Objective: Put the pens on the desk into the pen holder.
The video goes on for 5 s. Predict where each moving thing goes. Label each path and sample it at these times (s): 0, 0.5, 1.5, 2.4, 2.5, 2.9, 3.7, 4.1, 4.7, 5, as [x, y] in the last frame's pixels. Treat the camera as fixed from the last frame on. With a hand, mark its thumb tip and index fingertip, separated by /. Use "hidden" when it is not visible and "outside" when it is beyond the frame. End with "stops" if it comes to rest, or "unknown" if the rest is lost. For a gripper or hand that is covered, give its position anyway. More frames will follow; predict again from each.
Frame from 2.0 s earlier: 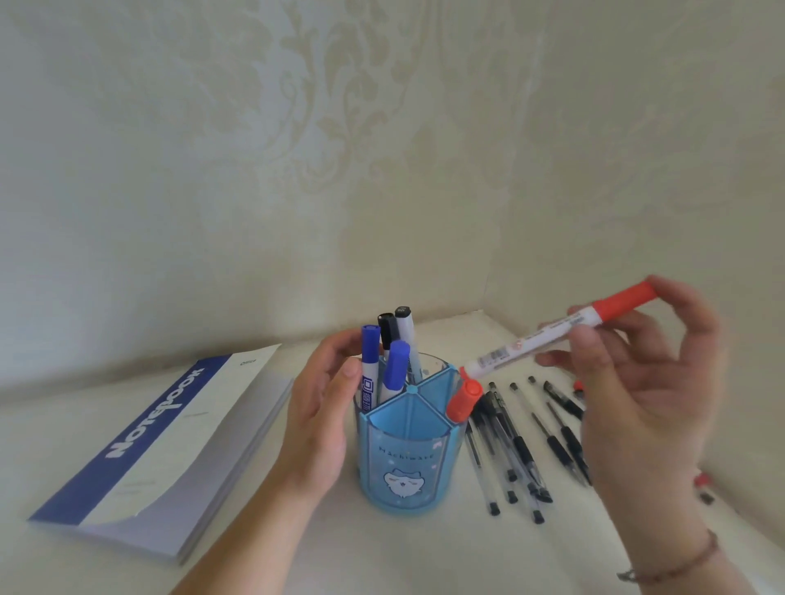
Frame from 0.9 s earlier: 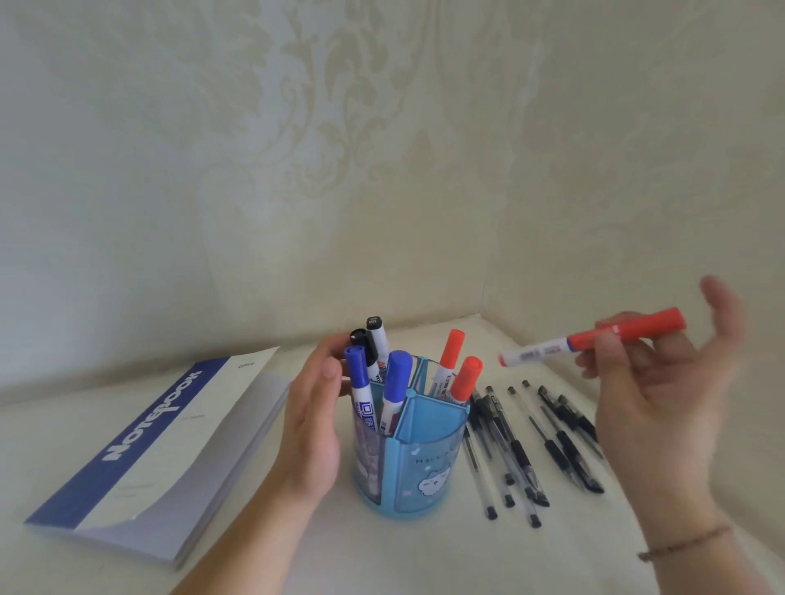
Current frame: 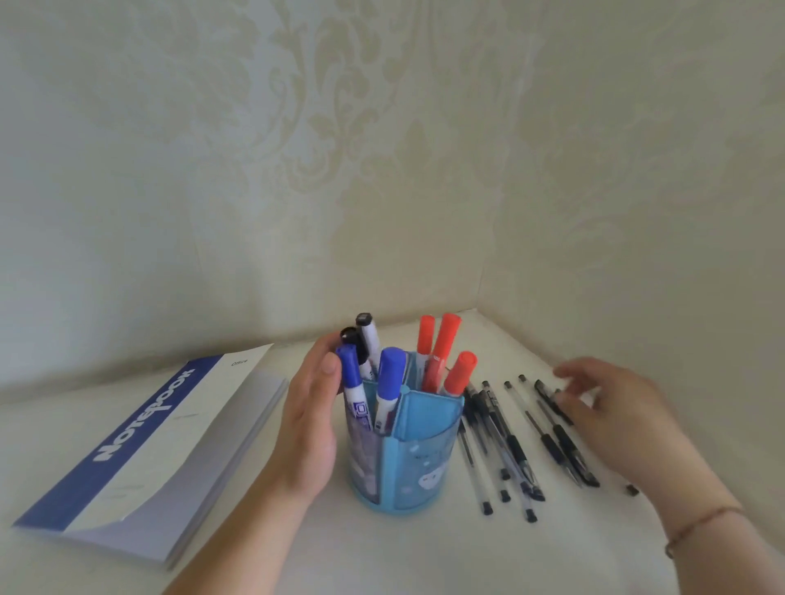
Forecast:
black gel pen: [559, 431] [557, 430] [517, 375] [411, 387] stops
black gel pen: [563, 397] [563, 397] hidden [593, 358] [583, 342] [445, 409] stops
black gel pen: [562, 412] [562, 412] [562, 412] [562, 412] [562, 412] [567, 381] [577, 329] [457, 374] stops
uncapped black gel pen: [542, 433] [542, 433] [542, 433] [542, 433] [542, 433] [542, 433] [542, 433] [542, 433] [551, 345] [547, 355]
left hand: [345, 350]/[379, 335] [344, 352]/[384, 345] [338, 355]/[373, 338] [330, 355]/[371, 333] stops
right hand: [559, 391]/[548, 375] [554, 429]/[559, 438] [510, 399]/[502, 341] [600, 365]/[589, 326] [600, 332]/[638, 268] [515, 351]/[535, 300] [584, 334]/[668, 261] [527, 365]/[522, 340] [549, 353]/[532, 340] [552, 351]/[521, 347]

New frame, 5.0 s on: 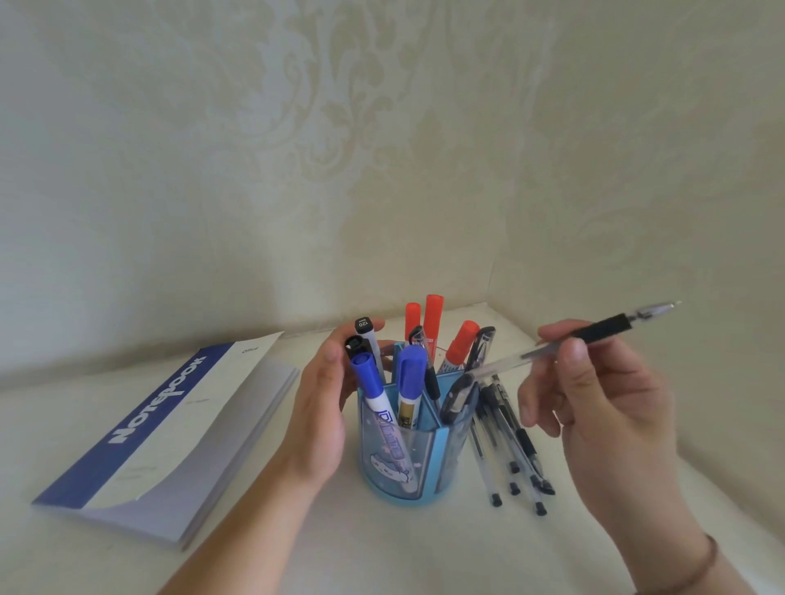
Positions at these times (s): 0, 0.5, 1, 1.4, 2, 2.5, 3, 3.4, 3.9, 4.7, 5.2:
black gel pen: [522, 437] [522, 437] [547, 358] [647, 350] [469, 406] hidden hidden hidden hidden hidden hidden
black gel pen: [516, 453] [516, 453] [516, 453] [516, 453] [516, 453] [516, 453] [516, 453] [516, 453] [536, 438] hidden hidden
black gel pen: hidden [502, 436] [502, 436] [502, 436] [502, 436] [502, 436] [502, 436] [502, 436] [502, 436] [502, 436] [524, 449]
left hand: [344, 341]/[380, 328] [347, 343]/[382, 329] [336, 341]/[375, 325] [345, 336]/[384, 322] [349, 337]/[391, 320] [410, 392]/[366, 307] [406, 395]/[368, 310] [429, 421]/[374, 308] [429, 410]/[388, 320] [423, 397]/[375, 313] [421, 403]/[364, 309]
right hand: [571, 342]/[537, 338] [522, 422]/[530, 427] [556, 373]/[550, 384] [706, 303]/[694, 282] [515, 385]/[515, 371] [537, 351]/[633, 269] [532, 360]/[528, 318] [510, 427]/[497, 386] [518, 421]/[510, 348] [502, 384]/[496, 363] [521, 436]/[503, 389]

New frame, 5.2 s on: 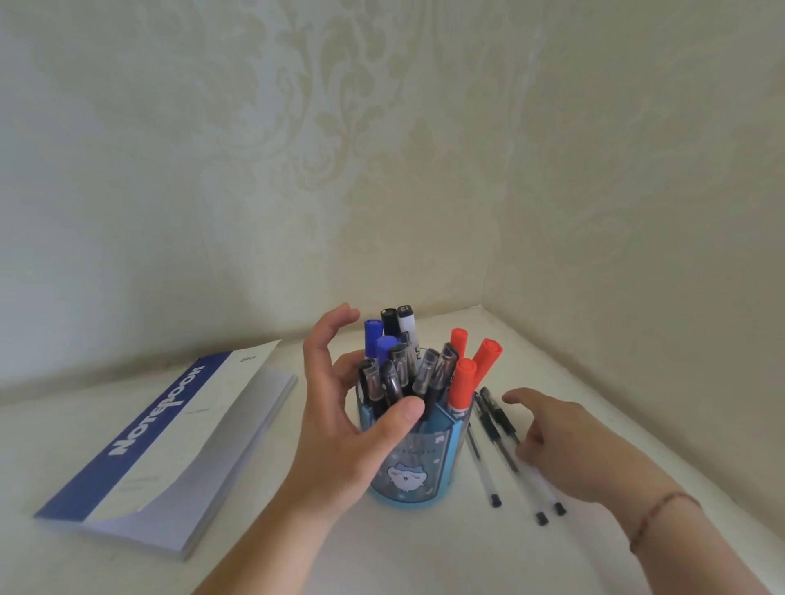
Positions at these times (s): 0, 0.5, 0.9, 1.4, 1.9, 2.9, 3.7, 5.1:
blue pen holder: [412, 445] [412, 446] [412, 446] [413, 447] [414, 447] [413, 448] [410, 450] [468, 290]
black gel pen: [521, 449] [576, 329] [445, 394] hidden hidden hidden hidden hidden
black gel pen: [509, 459] [509, 459] [509, 459] [527, 474] [535, 348] hidden hidden hidden
black gel pen: [478, 456] [478, 456] [478, 456] [478, 456] [478, 456] [576, 330] [437, 362] hidden
left hand: [418, 406]/[360, 315] [431, 403]/[360, 311] [436, 404]/[360, 310] [419, 404]/[352, 310] [426, 407]/[355, 310] [372, 375]/[360, 317] [370, 373]/[361, 318] [355, 318]/[368, 300]
right hand: [519, 437]/[500, 390] [544, 351]/[646, 249] [515, 360]/[503, 316] [509, 440]/[496, 369] [514, 359]/[616, 266] [557, 346]/[648, 254] [423, 398]/[450, 311] [393, 339]/[393, 319]

